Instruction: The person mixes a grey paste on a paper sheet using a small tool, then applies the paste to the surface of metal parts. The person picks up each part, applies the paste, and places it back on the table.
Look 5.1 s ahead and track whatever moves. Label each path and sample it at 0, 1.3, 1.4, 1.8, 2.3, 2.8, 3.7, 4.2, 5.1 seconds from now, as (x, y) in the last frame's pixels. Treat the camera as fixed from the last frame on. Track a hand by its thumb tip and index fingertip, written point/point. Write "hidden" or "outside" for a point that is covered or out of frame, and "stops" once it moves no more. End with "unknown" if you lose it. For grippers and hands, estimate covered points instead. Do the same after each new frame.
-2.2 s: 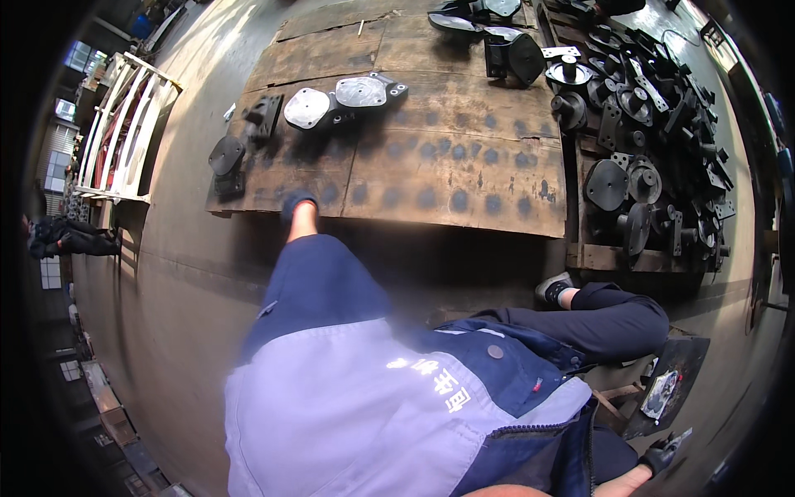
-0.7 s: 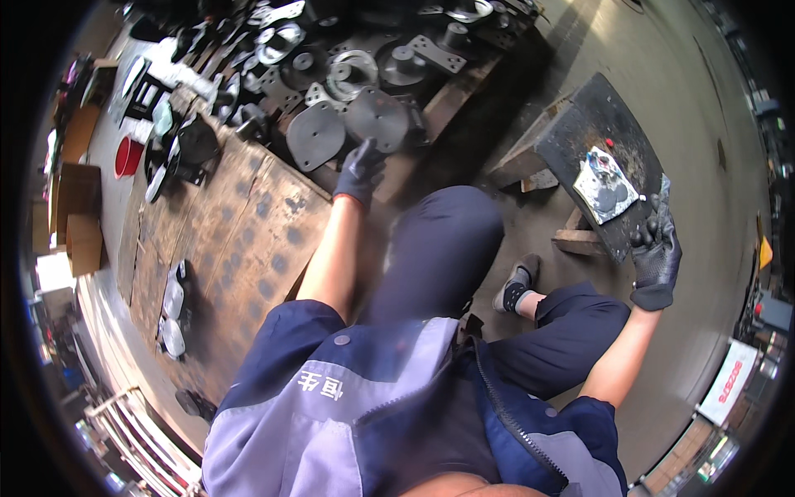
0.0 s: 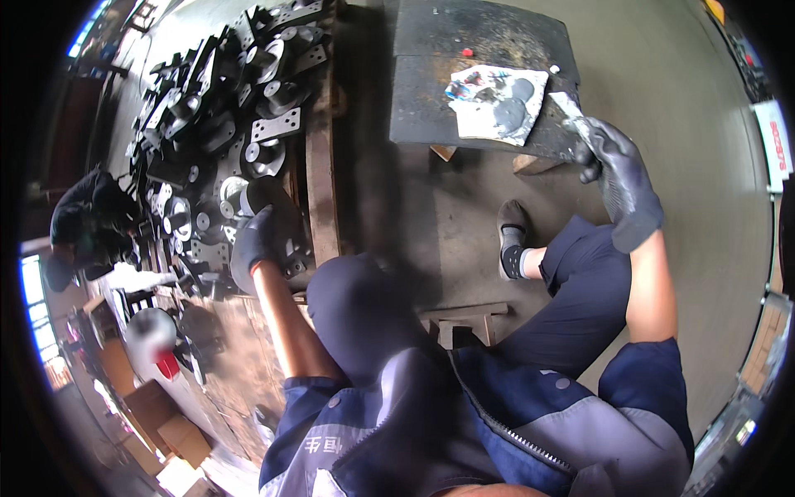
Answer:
metal bracket with oval plate and four-hole base: (275, 214) (371, 122) (375, 122) (375, 123) (381, 123) (385, 122) (387, 121) stops
small flat metal scraper: (570, 111) (527, 141) (529, 144) (521, 145) (447, 126) (427, 127) (421, 124) (420, 139) (426, 124)
left hand: (266, 204)/(263, 213) (323, 110)/(332, 113) (324, 108)/(332, 112) (316, 106)/(329, 110) (344, 125)/(333, 113) (333, 110)/(344, 114) (333, 110)/(348, 114) (328, 113)/(346, 116) (321, 120)/(339, 121)
right hand: (590, 132)/(574, 128) (545, 159)/(543, 155) (547, 162)/(542, 155) (533, 154)/(533, 151) (475, 137)/(460, 124) (459, 144)/(460, 134) (451, 144)/(438, 133) (442, 155)/(432, 152) (454, 140)/(442, 130)

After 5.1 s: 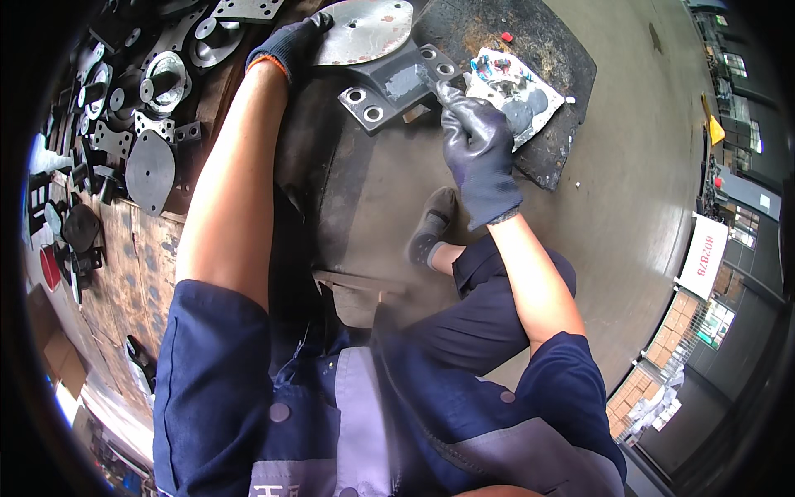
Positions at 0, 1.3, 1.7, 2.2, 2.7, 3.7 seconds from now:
small flat metal scraper: (431, 80) (444, 82) (429, 81) (416, 93) (423, 97) (400, 95)
right hand: (452, 112)/(445, 95) (461, 110)/(456, 97) (448, 117)/(439, 96) (421, 120)/(427, 126) (443, 124)/(428, 97) (418, 127)/(412, 122)

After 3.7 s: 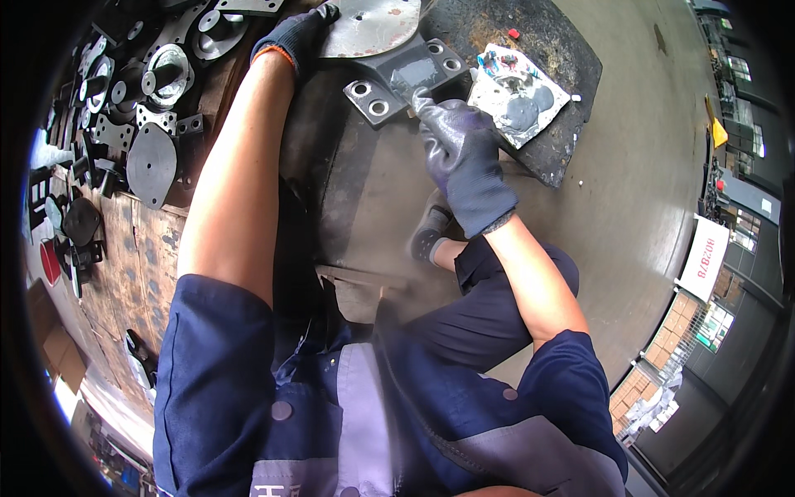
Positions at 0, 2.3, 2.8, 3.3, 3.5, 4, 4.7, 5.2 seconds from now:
small flat metal scraper: (409, 89) (448, 74) (417, 86) (442, 71) (438, 73) (439, 72) (442, 71) (450, 69)
right hand: (426, 122)/(419, 117) (463, 105)/(455, 85) (431, 116)/(425, 114) (468, 101)/(462, 89) (471, 105)/(463, 94) (469, 102)/(460, 87) (464, 102)/(454, 92) (470, 97)/(462, 88)

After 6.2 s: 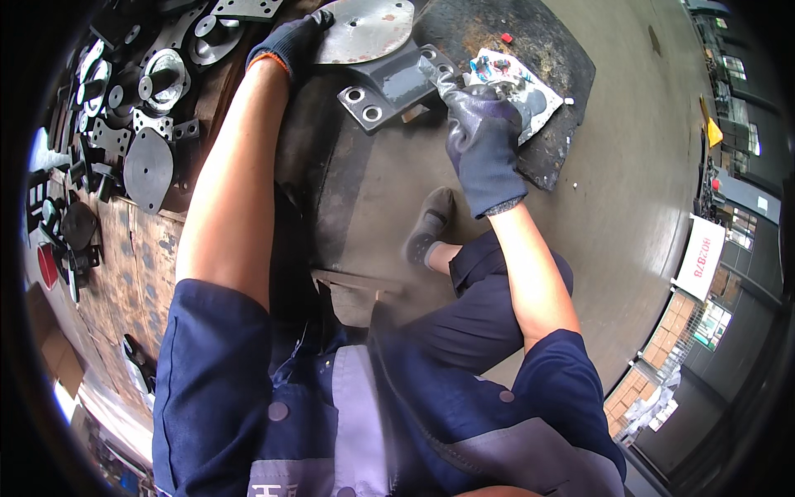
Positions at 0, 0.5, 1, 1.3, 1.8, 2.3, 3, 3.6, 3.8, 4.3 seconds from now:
metal bracket with oval plate and four-hole base: (378, 55) (375, 54) (375, 54) (373, 54) (379, 53) (380, 51) (400, 51) (142, 253) (153, 365) (199, 431)
small flat metal scraper: (431, 72) (445, 89) (432, 81) (405, 97) (418, 102) (415, 108) (489, 77) (562, 56) (604, 77) (593, 86)
left hand: (316, 20)/(324, 29) (314, 11)/(325, 24) (304, 19)/(314, 28) (307, 18)/(313, 26) (331, 8)/(331, 21) (333, 8)/(337, 20) (411, 22)/(399, 1) (141, 253)/(137, 243) (141, 353)/(131, 352) (209, 447)/(211, 449)
right hand: (444, 107)/(456, 99) (456, 109)/(449, 87) (449, 111)/(439, 96) (421, 125)/(414, 119) (434, 128)/(421, 106) (433, 131)/(420, 111) (556, 107)/(548, 71) (561, 76)/(549, 44) (585, 94)/(582, 57) (592, 89)/(595, 70)

